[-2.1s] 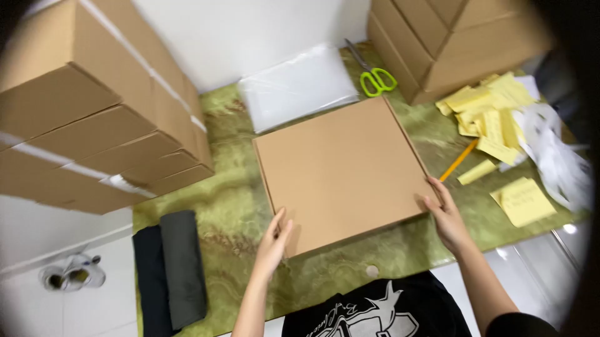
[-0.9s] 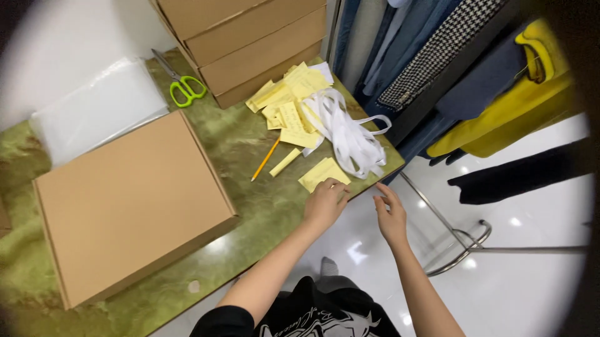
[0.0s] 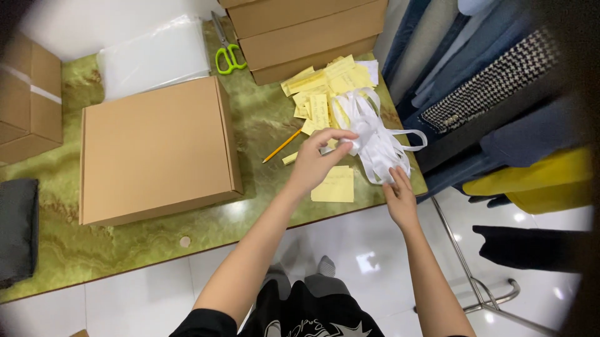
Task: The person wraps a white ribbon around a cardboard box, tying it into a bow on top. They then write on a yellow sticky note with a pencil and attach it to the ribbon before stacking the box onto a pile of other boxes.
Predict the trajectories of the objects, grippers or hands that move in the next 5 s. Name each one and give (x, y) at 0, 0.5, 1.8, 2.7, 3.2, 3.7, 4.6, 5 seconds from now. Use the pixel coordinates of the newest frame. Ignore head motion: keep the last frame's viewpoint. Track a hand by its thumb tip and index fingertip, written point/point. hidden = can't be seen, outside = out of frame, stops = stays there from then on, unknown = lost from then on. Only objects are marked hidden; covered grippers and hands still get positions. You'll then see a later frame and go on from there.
white ribbon: (359, 139) (237, 190) outside outside outside outside outside outside
left hand: (354, 147)/(356, 136) (214, 153)/(216, 129) outside outside outside outside outside outside
right hand: (385, 185)/(390, 169) (367, 191)/(375, 171) outside outside outside outside outside outside

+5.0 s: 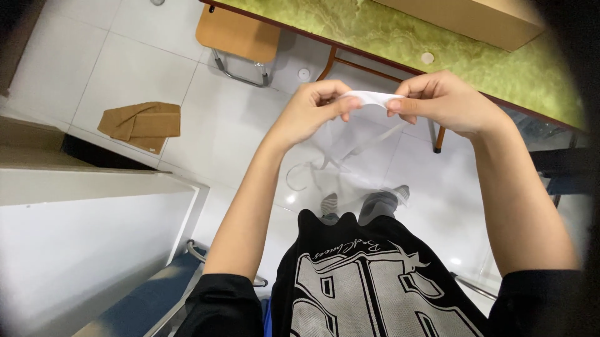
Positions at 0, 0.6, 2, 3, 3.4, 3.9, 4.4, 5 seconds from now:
brown cardboard box: (473, 17) (473, 17) (473, 17) (473, 17) outside outside outside outside
white ribbon: (371, 99) (386, 117) outside outside outside outside outside outside
left hand: (360, 101)/(356, 109) (379, 129)/(379, 134) outside outside outside outside outside outside
right hand: (388, 106)/(400, 120) (397, 112)/(401, 117) outside outside outside outside outside outside

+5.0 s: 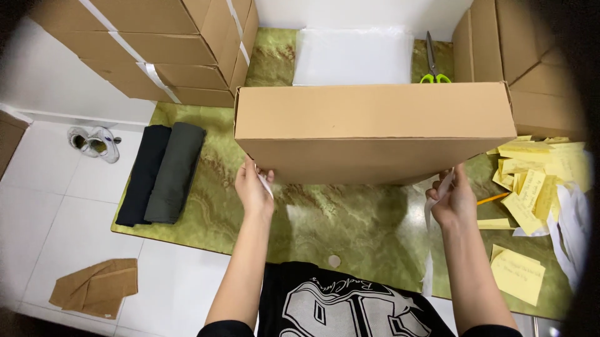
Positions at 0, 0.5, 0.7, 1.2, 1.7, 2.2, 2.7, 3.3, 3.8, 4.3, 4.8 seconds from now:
white ribbon: (441, 192) (398, 204) (383, 198) (360, 194) (348, 196) (348, 200) (348, 198) (349, 200) (350, 200) (351, 198) (346, 201)
left hand: (249, 152)/(254, 163) (287, 176)/(291, 182) (303, 180)/(303, 175) (339, 178)/(341, 181) (359, 188)/(359, 196) (353, 189)/(357, 187) (356, 188)/(357, 181) (353, 203)/(357, 194) (361, 216)/(362, 193) (348, 204)/(349, 198) (324, 225)/(355, 217)
right hand: (460, 157)/(451, 171) (414, 182)/(407, 182) (392, 180)/(388, 179) (361, 183)/(365, 186) (339, 188)/(344, 193) (357, 200)/(351, 200) (366, 194)/(357, 195) (354, 193)/(355, 207) (354, 204)/(360, 205) (358, 204)/(366, 203) (357, 199)/(361, 201)

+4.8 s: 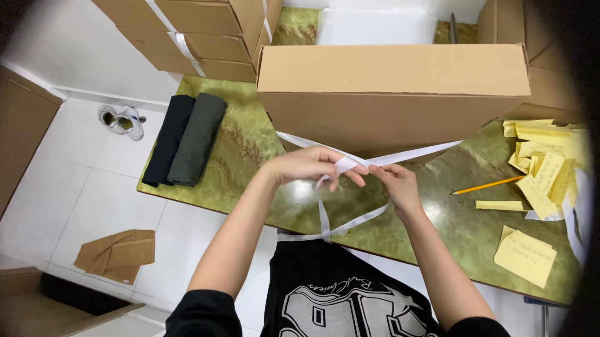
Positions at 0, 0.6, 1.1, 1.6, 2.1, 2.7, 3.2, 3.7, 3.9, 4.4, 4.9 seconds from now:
brown cardboard box: (389, 97) (389, 97) (389, 97) (389, 97) (389, 97) (389, 97) (389, 97) (390, 102) (392, 103) (383, 87) (356, 102)
white ribbon: (358, 163) (368, 143) (368, 148) (372, 155) (369, 142) (372, 138) (373, 126) (371, 137) (371, 138) (368, 127) (337, 143)
left hand: (336, 175)/(366, 170) outside (402, 37)/(379, 63) (388, 128)/(383, 116) (382, 76)/(371, 75) (385, 60)/(374, 61) (376, 59)/(361, 42) (400, 93)/(394, 45) (394, 124)/(395, 50) (373, 86)/(377, 12) (310, 90)/(323, 15)
right hand: (369, 167)/(373, 170) (376, 167)/(381, 175) (379, 162)/(381, 166) (383, 163)/(385, 166) (369, 159)/(368, 163) (377, 158)/(376, 160) (375, 142)/(375, 148) (351, 153)/(349, 162) (347, 155)/(345, 161) (358, 163)/(354, 170) (373, 160)/(374, 162)

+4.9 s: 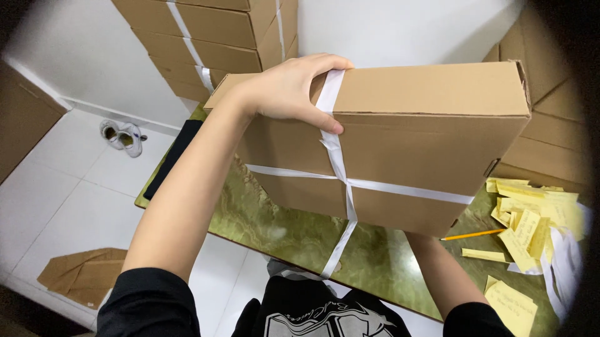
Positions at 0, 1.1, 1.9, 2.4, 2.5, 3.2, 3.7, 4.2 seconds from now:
brown cardboard box: (370, 145) (339, 167) (345, 174) stops
white ribbon: (345, 180) (346, 130) (354, 167) stops
left hand: (338, 131)/(353, 76) (325, 191)/(339, 143) (342, 229)/(355, 218) (344, 234)/(350, 215) (346, 232)/(350, 213) (278, 166)/(277, 163) (284, 166)/(271, 152) (349, 204)/(348, 205)
right hand: (372, 200)/(373, 201) (413, 68)/(389, 51) (379, 206)/(364, 201) (359, 264)/(349, 264) (361, 271)/(352, 270) (410, 175)/(412, 173) (408, 177)/(412, 172) (359, 216)/(360, 214)

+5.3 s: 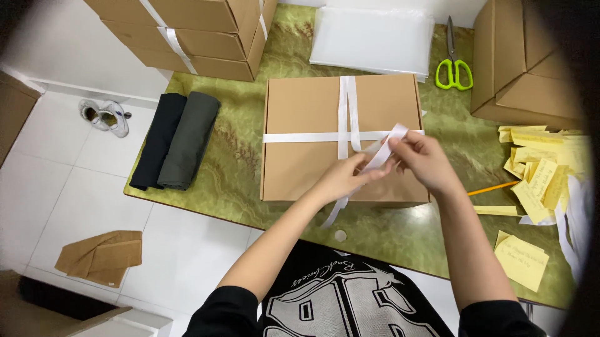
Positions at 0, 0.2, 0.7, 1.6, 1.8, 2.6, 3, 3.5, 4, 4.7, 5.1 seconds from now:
white ribbon: (356, 140) (364, 132) (358, 113) (345, 112) (345, 112) (349, 112) (349, 116) (352, 127) (355, 129) (352, 140) (353, 143)
left hand: (383, 173)/(373, 171) (385, 164)/(388, 169) (379, 62)/(389, 66) (354, 77)/(359, 83) (354, 83)/(357, 82) (360, 70)/(364, 80) (355, 86)/(355, 90) (353, 151)/(351, 140) (356, 150)/(349, 152) (347, 180)/(351, 170) (352, 195)/(360, 187)
right hand: (391, 142)/(385, 143) (427, 80)/(420, 86) (380, 93)/(377, 89) (354, 113)/(355, 110) (351, 113)/(351, 106) (352, 108)/(360, 99) (350, 106)/(356, 106) (357, 122)/(361, 124) (364, 138)/(368, 122) (357, 160)/(360, 158) (363, 200)/(363, 199)

